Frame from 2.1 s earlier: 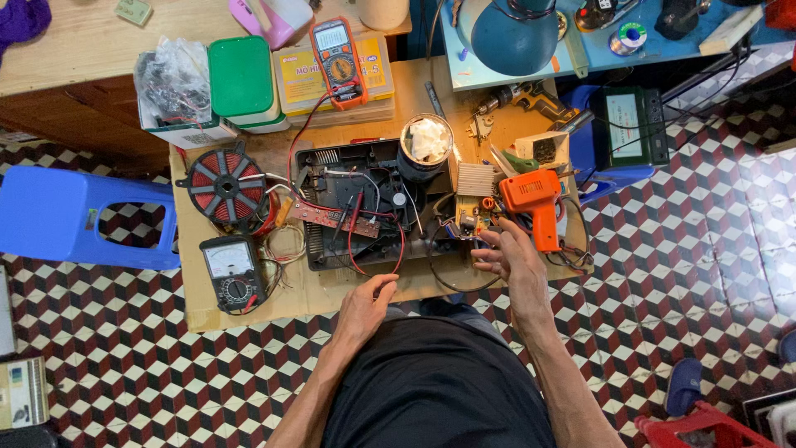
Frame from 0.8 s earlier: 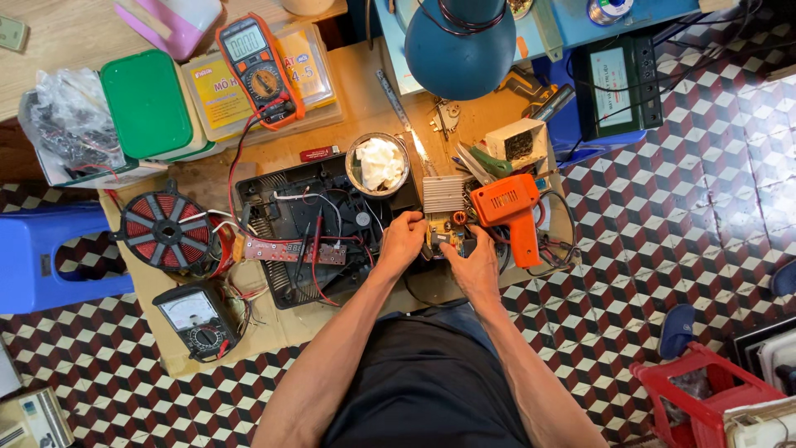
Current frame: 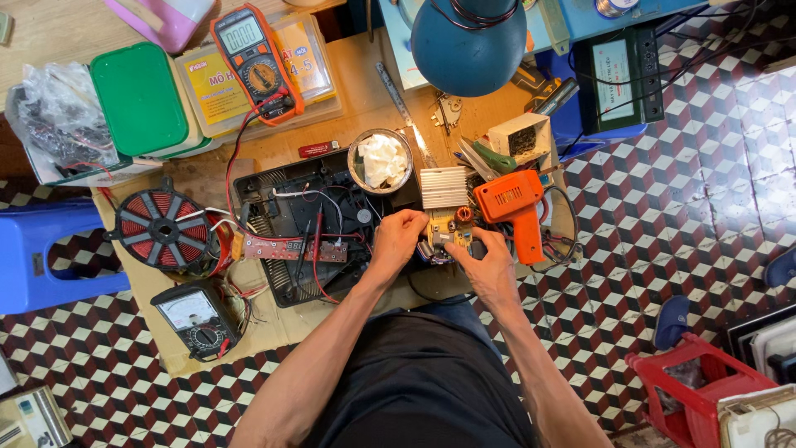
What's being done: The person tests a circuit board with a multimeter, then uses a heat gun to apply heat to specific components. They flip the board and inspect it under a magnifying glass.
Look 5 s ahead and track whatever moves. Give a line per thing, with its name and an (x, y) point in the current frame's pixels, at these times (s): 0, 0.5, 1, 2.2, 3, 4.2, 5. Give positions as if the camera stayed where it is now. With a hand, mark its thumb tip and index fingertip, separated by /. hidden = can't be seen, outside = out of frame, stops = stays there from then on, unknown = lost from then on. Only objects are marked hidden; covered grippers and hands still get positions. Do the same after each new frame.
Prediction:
yellow circuit board with finned heatsink: (448, 214) (438, 208) (429, 172) (383, 141) (382, 142) (375, 147) (376, 149)
left hand: (423, 217)/(426, 220) (412, 211)/(416, 209) (399, 175)/(401, 172) (388, 179)/(366, 165) (387, 184)/(368, 168) (350, 184)/(345, 171) (322, 216)/(327, 205)
right hand: (448, 247)/(472, 230) (471, 228)/(461, 220) (461, 192)/(448, 183) (415, 160)/(409, 158) (413, 160)/(406, 158) (413, 168)/(412, 163) (454, 195)/(458, 187)

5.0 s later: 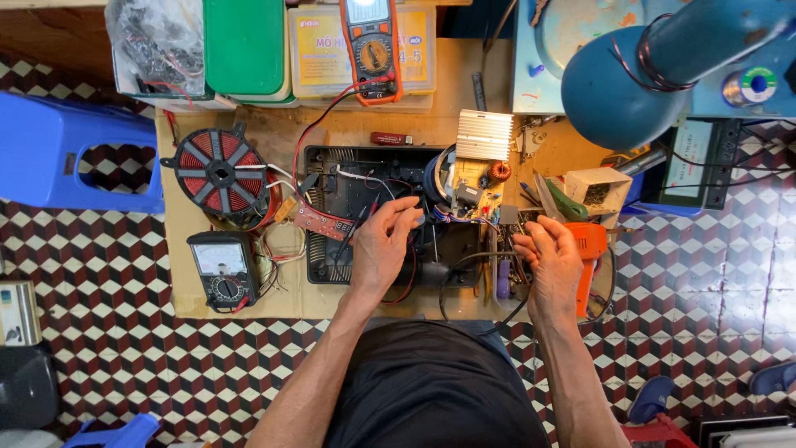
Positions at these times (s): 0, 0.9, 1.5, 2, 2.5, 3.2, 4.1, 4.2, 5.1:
red multimeter probe: (371, 212) (371, 212) (371, 212) (435, 270) (479, 247) (487, 277) (427, 312) (421, 305) (387, 255)
black multimeter probe: (351, 230) (356, 225) (360, 221) (372, 261) (462, 310) (454, 304) (454, 321) (450, 318) (476, 286)
left hand: (410, 212)/(414, 201) (358, 217)/(359, 208) (370, 245)/(340, 227) (372, 279)/(375, 275) (423, 337)/(429, 312) (414, 285)/(439, 269) (437, 314)/(452, 290) (432, 315)/(448, 293) (410, 276)/(421, 254)
right hand: (538, 227)/(538, 218) (535, 279)/(510, 285) (482, 285)/(468, 288) (434, 268)/(419, 265) (469, 283)/(449, 280) (484, 300)/(463, 298) (442, 323)/(432, 347) (466, 316)/(439, 324) (486, 310)/(469, 288)

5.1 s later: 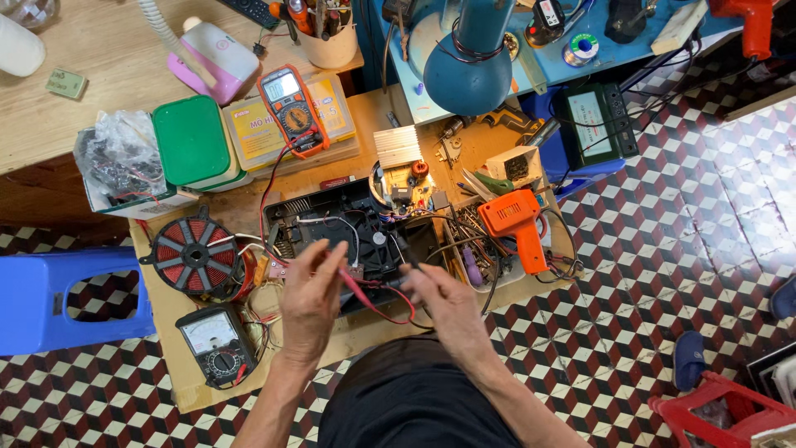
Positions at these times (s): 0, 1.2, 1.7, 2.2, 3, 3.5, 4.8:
red multimeter probe: (348, 280) (357, 221) (366, 244) (367, 260) (364, 267) (357, 268) (352, 255)
black multimeter probe: (403, 261) (434, 187) (421, 189) stops
left hand: (346, 269)/(344, 244) (356, 190)/(362, 191) (359, 193)/(366, 196) (366, 197)/(372, 199) (367, 199)/(373, 202) (365, 202)/(373, 206) (365, 191)/(371, 194)
right hand: (415, 276)/(402, 267) (428, 188)/(426, 180) (411, 192)/(411, 185) (415, 199)/(413, 190) (413, 202)/(411, 192) (412, 206)/(411, 194) (412, 198)/(410, 188)

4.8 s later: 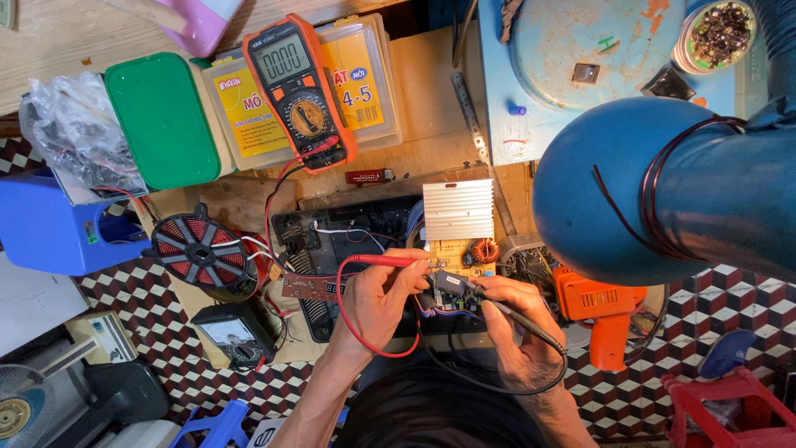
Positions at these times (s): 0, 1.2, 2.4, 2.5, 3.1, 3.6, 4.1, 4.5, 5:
red multimeter probe: (392, 260) (385, 257) (398, 245) (397, 243) (397, 239) stops
black multimeter probe: (504, 307) (506, 287) (503, 294) (504, 294) (509, 291) stops
left hand: (418, 266)/(425, 256) (412, 263)/(417, 253) (417, 258)/(422, 244) (418, 257)/(422, 244) (423, 253)/(427, 236) (422, 249)/(428, 235) stops
right hand: (489, 307)/(489, 292) (489, 289)/(491, 276) (490, 298)/(490, 284) (491, 299)/(490, 285) (494, 295)/(495, 280) stops

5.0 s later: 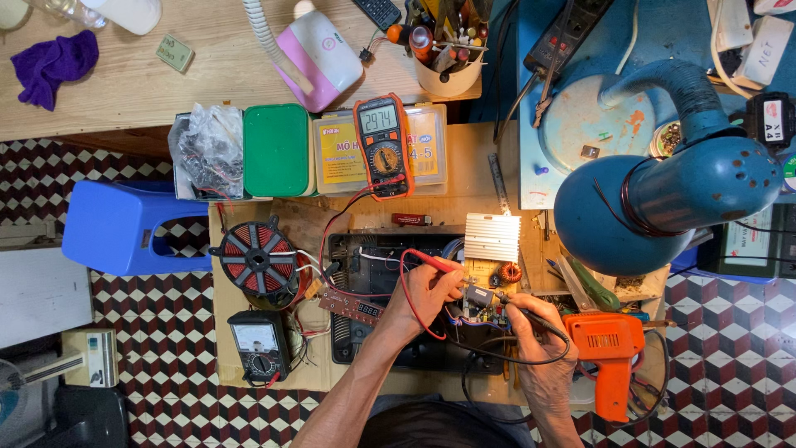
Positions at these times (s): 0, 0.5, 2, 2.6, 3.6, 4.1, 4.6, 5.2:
red multimeter probe: (438, 263) (438, 263) (434, 266) (426, 269) (417, 271) (422, 270) (424, 269) (426, 262)
black multimeter probe: (525, 312) (525, 313) (523, 314) (522, 315) (518, 316) (515, 315) (514, 311) (522, 334)
left hand: (458, 272)/(461, 269) (457, 272)/(460, 267) (455, 272)/(457, 270) (448, 276)/(452, 275) (438, 276)/(444, 279) (445, 275)/(449, 276) stops
right hand: (512, 315)/(513, 302) (512, 315)/(514, 302) (509, 315)/(511, 302) (505, 315)/(509, 302) (501, 315)/(504, 302) (498, 315)/(502, 301) (500, 313)/(504, 296) (536, 384)/(513, 326)

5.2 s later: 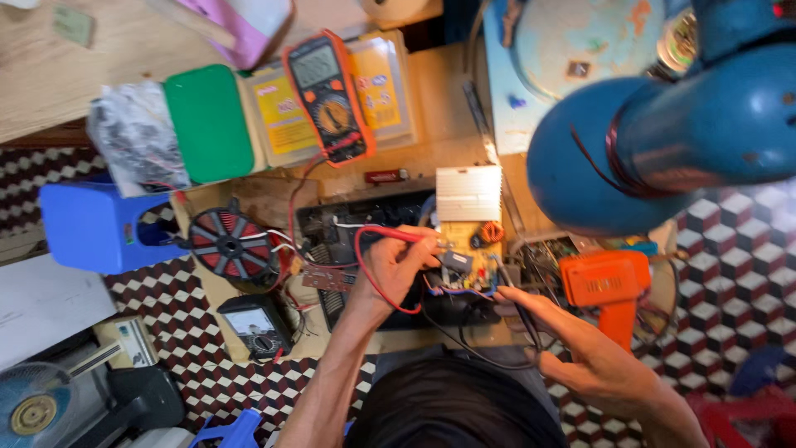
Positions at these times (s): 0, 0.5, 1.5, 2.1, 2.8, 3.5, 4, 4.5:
red multimeter probe: (403, 235) (402, 242) (401, 239) (400, 235) (413, 232) (417, 228) (420, 222) (419, 218)
black multimeter probe: (517, 305) (548, 292) (490, 261) (489, 251) (491, 254) (487, 270) (492, 260) (500, 253)
left hand: (429, 246)/(435, 244) (428, 247)/(434, 241) (427, 244)/(432, 240) (430, 242)/(435, 237) (436, 239)/(444, 234) (443, 239)/(449, 232) (447, 232)/(452, 228) (446, 228)/(452, 219)
right hand: (534, 359)/(506, 296) (558, 285)/(554, 300) (493, 274)/(487, 254) (492, 267)/(488, 250) (497, 267)/(491, 248) (495, 280)/(489, 262) (500, 275)/(496, 257) (505, 272)/(503, 251)

